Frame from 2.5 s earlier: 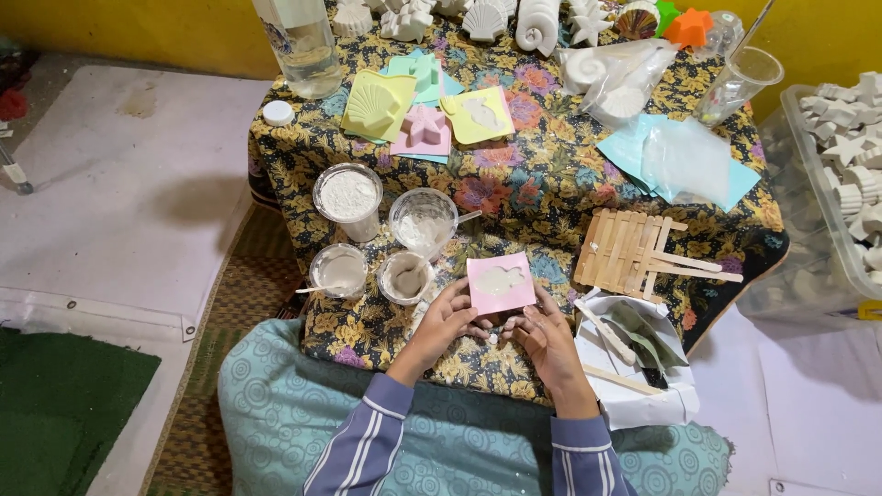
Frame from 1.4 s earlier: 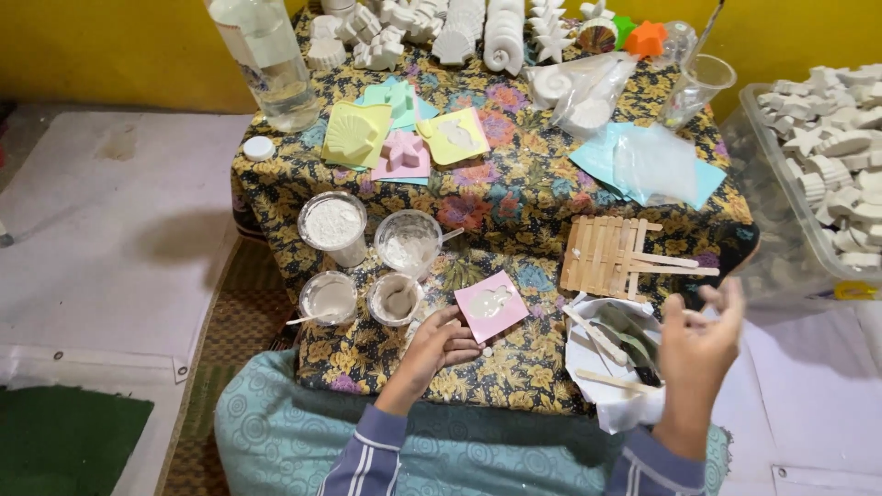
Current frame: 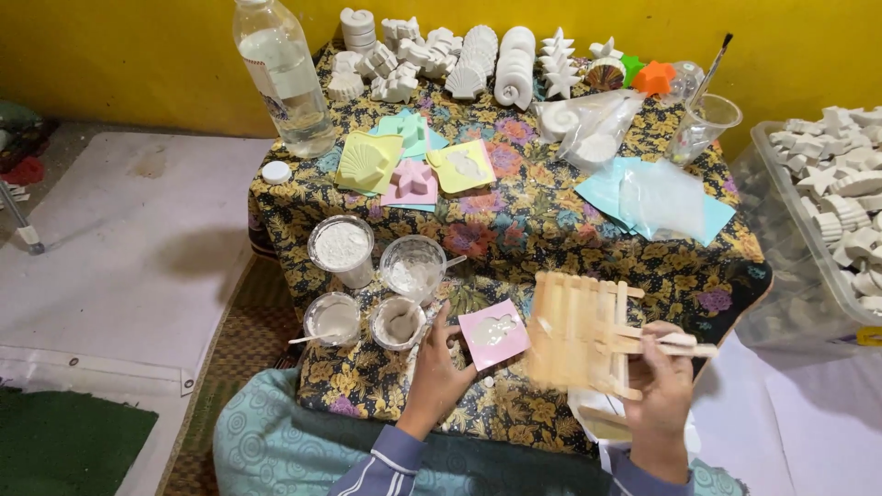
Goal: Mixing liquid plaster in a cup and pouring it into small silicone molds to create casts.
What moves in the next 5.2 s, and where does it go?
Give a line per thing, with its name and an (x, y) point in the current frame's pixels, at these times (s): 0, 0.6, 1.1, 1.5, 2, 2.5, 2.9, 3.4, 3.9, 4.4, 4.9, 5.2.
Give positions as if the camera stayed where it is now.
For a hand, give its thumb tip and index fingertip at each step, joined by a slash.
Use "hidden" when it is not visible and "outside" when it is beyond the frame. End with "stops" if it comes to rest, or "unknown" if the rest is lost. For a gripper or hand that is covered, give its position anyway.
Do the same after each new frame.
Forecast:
popsicle-stick hand fan: (582, 333) (596, 369) (572, 346) (583, 331) (567, 319) (564, 329) (554, 350) (571, 303) (579, 296) (561, 326) (571, 332) (587, 311)
left hand: (486, 360)/(444, 303) (475, 354)/(451, 310) (474, 351)/(465, 334) stops
right hand: (643, 340)/(647, 334) (659, 348)/(641, 343) (660, 354)/(647, 350) (659, 346)/(643, 347) (642, 344)/(628, 332) (658, 349)/(630, 346) (649, 353)/(624, 356) (638, 346)/(618, 331) (644, 340)/(625, 324) (645, 350)/(624, 345) (659, 356)/(636, 359) (660, 349)/(638, 339)

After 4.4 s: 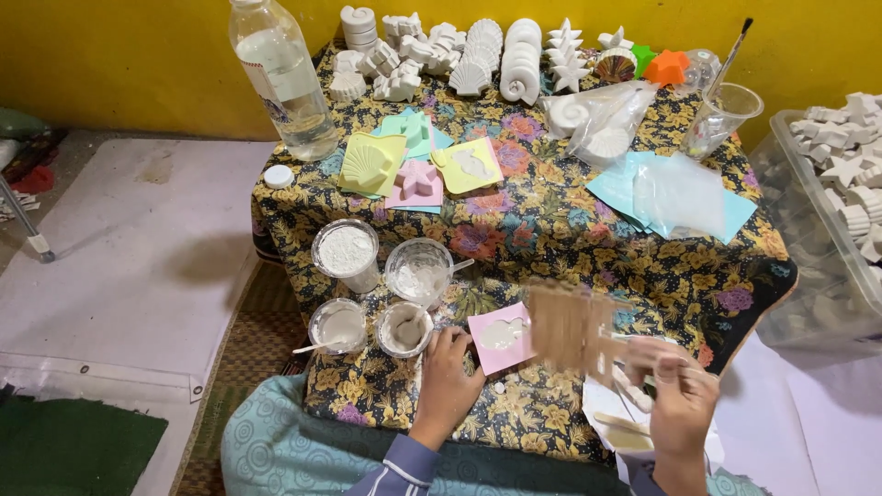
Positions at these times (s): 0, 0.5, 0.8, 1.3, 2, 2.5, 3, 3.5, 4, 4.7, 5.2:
popsicle-stick hand fan: (573, 329) (584, 335) (601, 313) (601, 313) (577, 388) (583, 349) (588, 316) (615, 296) (619, 298) (580, 386) (588, 413)
right hand: (663, 354)/(640, 349) (678, 361)/(654, 364) (679, 353)/(655, 343) (680, 357)/(661, 343) (690, 371)/(655, 372) (690, 369)/(652, 367) (679, 364)/(647, 358) (685, 356)/(667, 333) (694, 361)/(670, 337) (706, 380)/(668, 375) (707, 389)/(675, 386)

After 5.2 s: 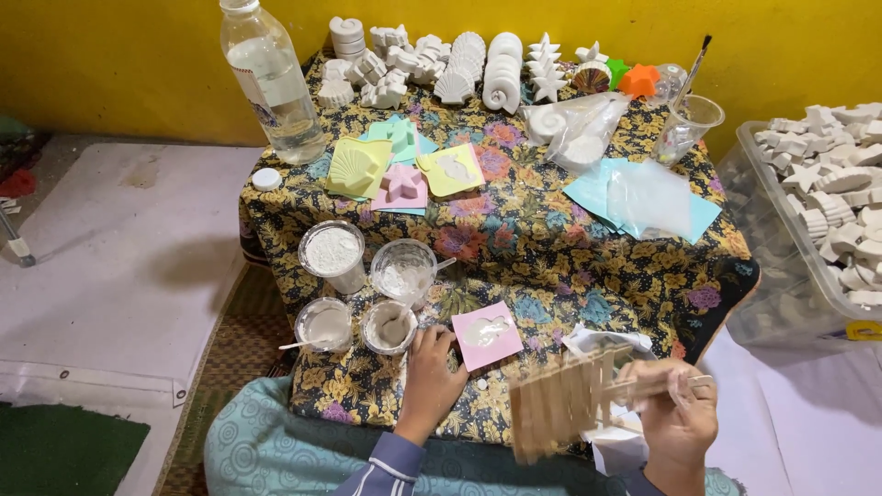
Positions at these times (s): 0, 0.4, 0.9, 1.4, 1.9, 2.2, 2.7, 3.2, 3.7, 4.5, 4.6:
popsicle-stick hand fan: (565, 402) (586, 316) (567, 327) (567, 334) (557, 393) (569, 355) (576, 359) (592, 360) (617, 420) (610, 415) (575, 369)
right hand: (674, 376)/(645, 374) (657, 351)/(638, 339) (648, 354)/(623, 342) (655, 356)/(629, 348) (661, 359)/(637, 361) (663, 347)/(634, 351) (685, 344)/(649, 356) (679, 352)/(668, 368) (685, 366)/(680, 386) (692, 371)/(688, 383) (668, 352)/(676, 383)

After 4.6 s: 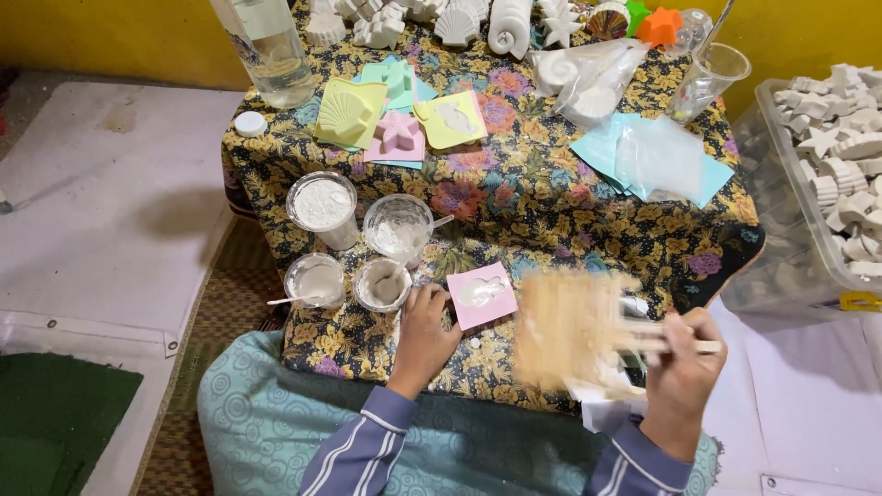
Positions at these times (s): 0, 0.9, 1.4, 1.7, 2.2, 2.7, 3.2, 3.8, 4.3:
popsicle-stick hand fan: (573, 331) (587, 308) (584, 301) (589, 306) (574, 324) (623, 360) (674, 388) (572, 314) (565, 317)
right hand: (669, 317)/(675, 347) (671, 316)/(677, 351) (679, 309)/(681, 344) (678, 315)/(680, 349) (675, 322)/(674, 347) (712, 338)/(714, 343) (715, 343)/(705, 353) (660, 315)/(658, 340) (670, 320)/(671, 346)

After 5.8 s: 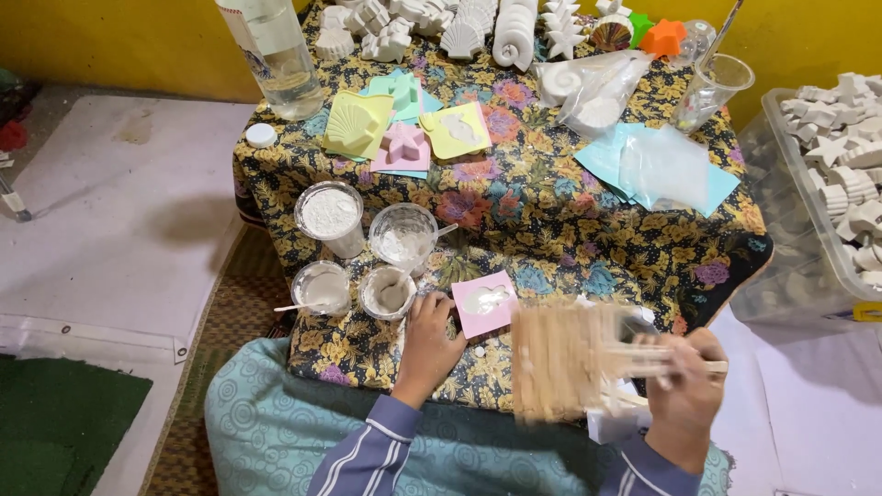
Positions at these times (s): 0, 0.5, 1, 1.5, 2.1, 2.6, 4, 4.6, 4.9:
popsicle-stick hand fan: (569, 361) (573, 337) (587, 320) (592, 312) (558, 364) (571, 316) (580, 323) (574, 359) (564, 356)
right hand: (678, 350)/(685, 369) (667, 332)/(674, 362) (657, 322)/(655, 352) (672, 315)/(669, 353) (666, 332)/(660, 353) (635, 324)/(635, 343) (660, 326)/(652, 344) (687, 338)/(677, 359) (676, 333)/(668, 353)

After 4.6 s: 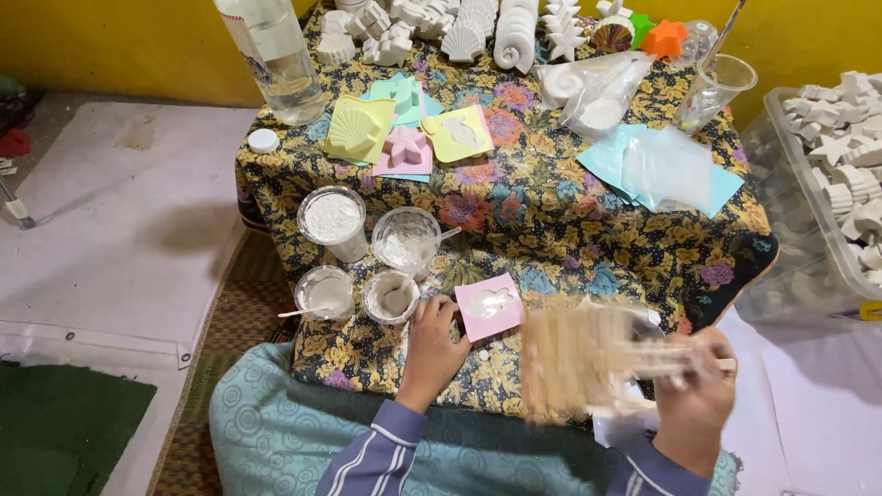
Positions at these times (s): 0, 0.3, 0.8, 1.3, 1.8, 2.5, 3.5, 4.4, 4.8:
popsicle-stick hand fan: (579, 361) (569, 358) (581, 322) (600, 370) (662, 402) (575, 349) (614, 368) (572, 324) (614, 395)
right hand: (692, 339)/(682, 361) (681, 334)/(673, 354) (665, 324)/(661, 349) (688, 337)/(680, 353) (699, 341)/(691, 364) (679, 334)/(677, 356) (705, 334)/(700, 353) (688, 338)/(683, 355) (705, 354)/(698, 364)

